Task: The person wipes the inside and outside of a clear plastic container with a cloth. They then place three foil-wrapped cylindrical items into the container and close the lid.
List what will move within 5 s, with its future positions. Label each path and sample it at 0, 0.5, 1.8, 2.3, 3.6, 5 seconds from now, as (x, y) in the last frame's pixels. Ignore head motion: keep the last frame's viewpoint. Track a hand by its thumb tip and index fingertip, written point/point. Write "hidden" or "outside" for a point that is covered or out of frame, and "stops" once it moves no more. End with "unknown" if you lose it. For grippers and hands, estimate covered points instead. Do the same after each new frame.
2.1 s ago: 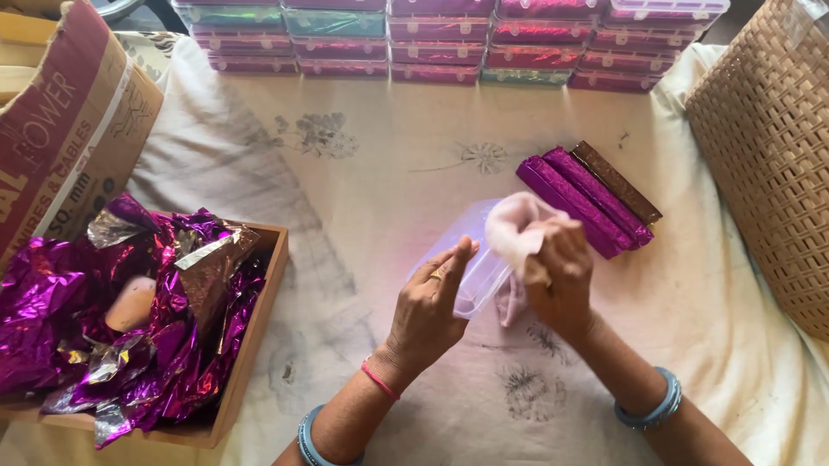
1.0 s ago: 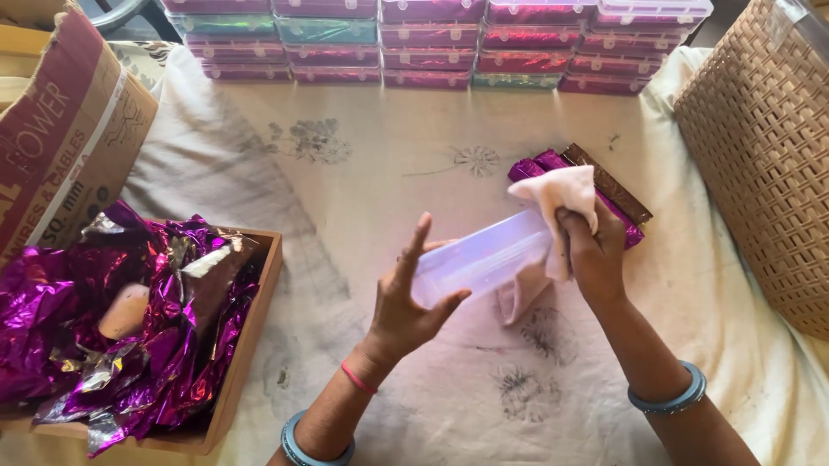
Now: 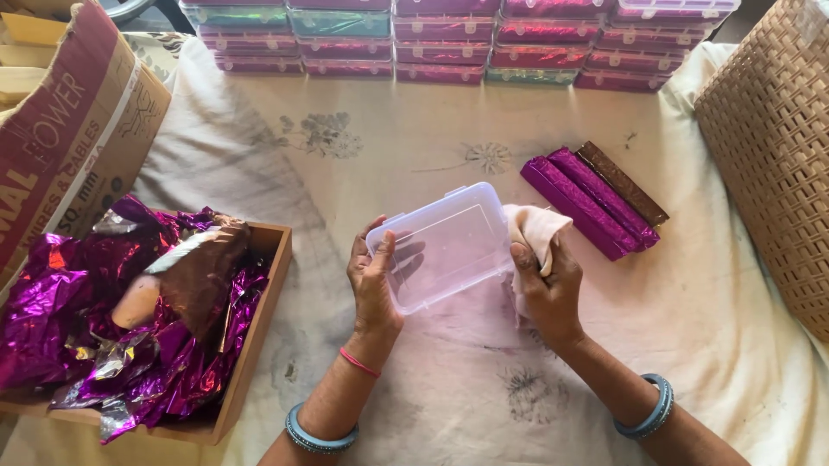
clear plastic container with hinged lid: (440, 249) (458, 258) (493, 237) (478, 248) (479, 248) (479, 221)
pale pink cloth: (535, 237) (515, 225) (466, 282) (531, 226) (530, 220) (513, 288)
left hand: (389, 234)/(384, 217) (428, 249)/(414, 228) (432, 254)/(438, 233) (452, 261)/(445, 235) (450, 257)/(443, 230) (443, 256)/(447, 228)
right hand: (517, 248)/(520, 232) (513, 242)/(517, 226) (471, 312)/(470, 311) (527, 230)/(534, 214) (521, 232)/(531, 220) (455, 323)/(451, 315)

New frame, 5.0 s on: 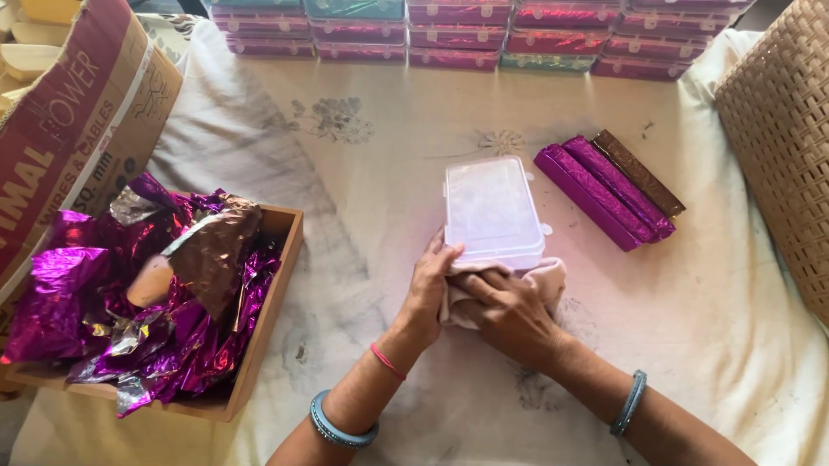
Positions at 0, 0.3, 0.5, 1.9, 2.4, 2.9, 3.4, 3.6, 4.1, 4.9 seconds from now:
clear plastic container with hinged lid: (492, 211) (457, 195) (470, 233) (476, 232) (456, 228) (462, 236) (460, 246) (460, 242) (467, 235) (523, 245)
pale pink cloth: (525, 278) (517, 249) (549, 264) (532, 270) (523, 259) (567, 275) (474, 248) (474, 249) (477, 262) hidden
left hand: (455, 245)/(459, 218) (412, 230)/(428, 218) (401, 224)/(419, 222) (473, 276)/(457, 224) (425, 223)/(409, 197) (407, 213)/(424, 207) (428, 225)/(439, 213) (424, 222)/(439, 213) (447, 254)/(459, 229) (474, 275)/(492, 242)
right hand: (465, 313)/(462, 304) (502, 254)/(509, 259) (560, 231)/(552, 227) (514, 241)/(532, 215) (504, 258)/(527, 213) (563, 277)/(566, 262) (472, 270)/(469, 247) (481, 269)/(471, 242) (477, 255)/(476, 239) (492, 269)/(493, 251)

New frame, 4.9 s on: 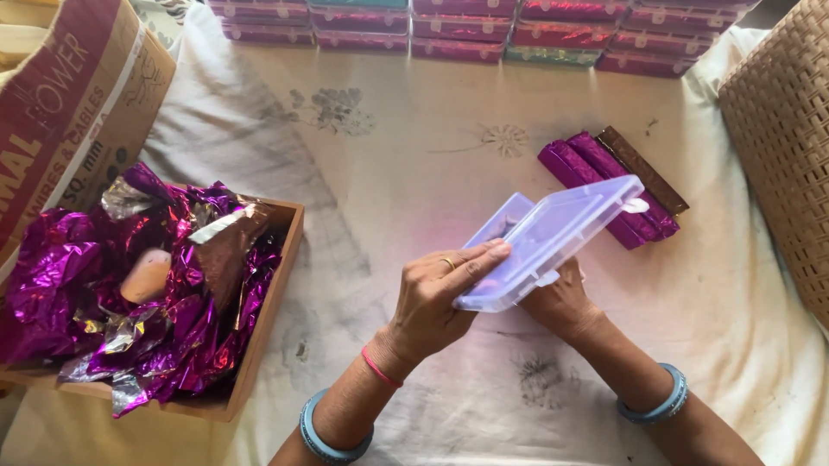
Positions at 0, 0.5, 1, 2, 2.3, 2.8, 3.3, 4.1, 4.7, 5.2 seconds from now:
clear plastic container with hinged lid: (538, 246) (482, 211) (493, 226) (484, 262) (486, 272) (506, 247) (486, 244) (514, 228) (523, 224) (498, 218)
pale pink cloth: hidden hidden (491, 250) (542, 218) (527, 235) (507, 250) (490, 264) (455, 346) hidden hidden
left hand: (485, 276)/(505, 242) (450, 248)/(461, 216) (462, 259)/(461, 266) (449, 245)/(470, 235) (456, 248)/(466, 241) (472, 266)/(482, 230) (464, 257)/(468, 239) (475, 266)/(488, 223) (487, 263)/(501, 227) (465, 247)/(476, 226)
right hand: (498, 267)/(500, 249) (459, 319)/(449, 312) (489, 266)/(492, 261) (535, 233)/(537, 217) (527, 245)/(525, 234) (506, 256)/(499, 244) (481, 280)/(486, 266) (465, 330)/(442, 309) (494, 275)/(498, 253) (470, 332)/(454, 319)

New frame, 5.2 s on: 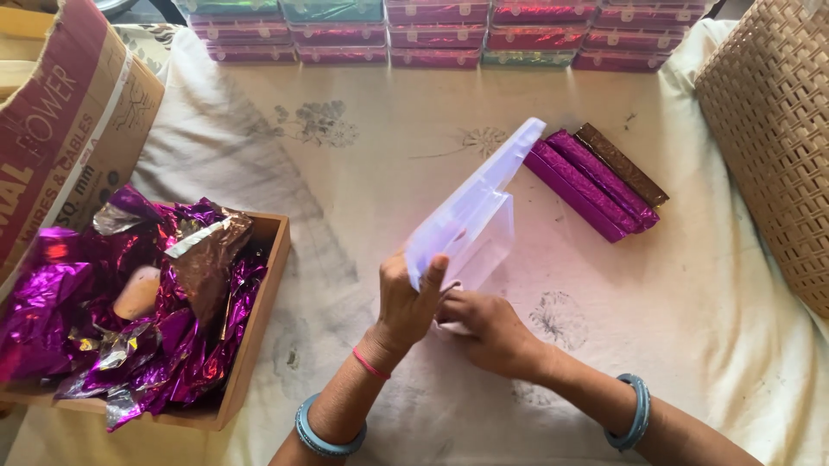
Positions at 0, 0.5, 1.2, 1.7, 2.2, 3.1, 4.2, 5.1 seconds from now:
clear plastic container with hinged lid: (471, 220) (429, 232) (506, 284) (461, 244) (431, 226) (443, 215) (457, 233) (450, 224)
pale pink cloth: hidden (532, 231) (493, 325) (532, 244) (539, 236) (455, 276) (583, 243) (746, 312)
left hand: (440, 250)/(453, 229) (360, 217)/(399, 207) (441, 246)/(469, 225) (400, 226)/(429, 209) (373, 219)/(396, 204) (406, 239)/(414, 220) (404, 224)/(430, 219) (409, 233)/(390, 196)
right hand: (457, 334)/(441, 321) (547, 222)/(534, 209) (511, 339)/(482, 286) (543, 225)/(517, 211) (528, 237)/(529, 229) (456, 310)/(443, 295) (571, 280)/(567, 257) (659, 205)/(660, 190)

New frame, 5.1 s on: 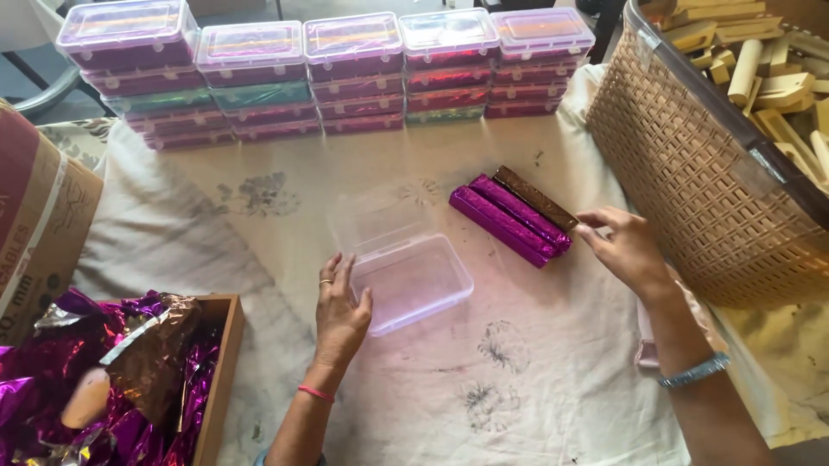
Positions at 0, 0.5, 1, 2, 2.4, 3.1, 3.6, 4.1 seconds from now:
magenta foil-wrapped roll: (500, 227) (500, 227) (483, 220) (494, 265) (493, 264) (493, 265) (482, 284) (405, 278)
left hand: (366, 283)/(343, 251) (365, 273)/(356, 248) stops
right hand: (582, 229)/(581, 216) (533, 226)/(533, 214) (500, 244)/(511, 219) (509, 281)/(517, 256) (508, 283)/(515, 252) (508, 284)/(509, 253) (504, 291)/(477, 271) (412, 286)/(393, 267)

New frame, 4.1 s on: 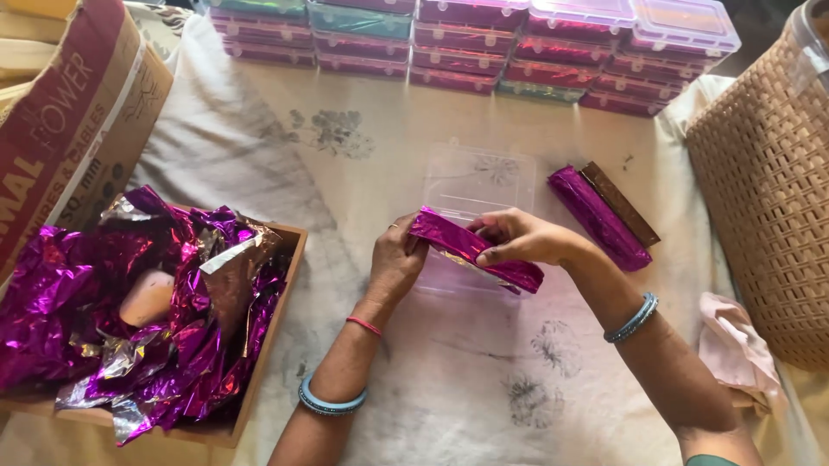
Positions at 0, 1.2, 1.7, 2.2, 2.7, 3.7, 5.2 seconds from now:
magenta foil-wrapped roll: (475, 251) (476, 238) (475, 232) stops
right hand: (480, 261)/(459, 237) (518, 259)/(526, 220) (518, 244)/(523, 228) (520, 243)/(524, 225) (520, 244)/(528, 226) (621, 222)/(628, 206) (632, 229)/(643, 206)

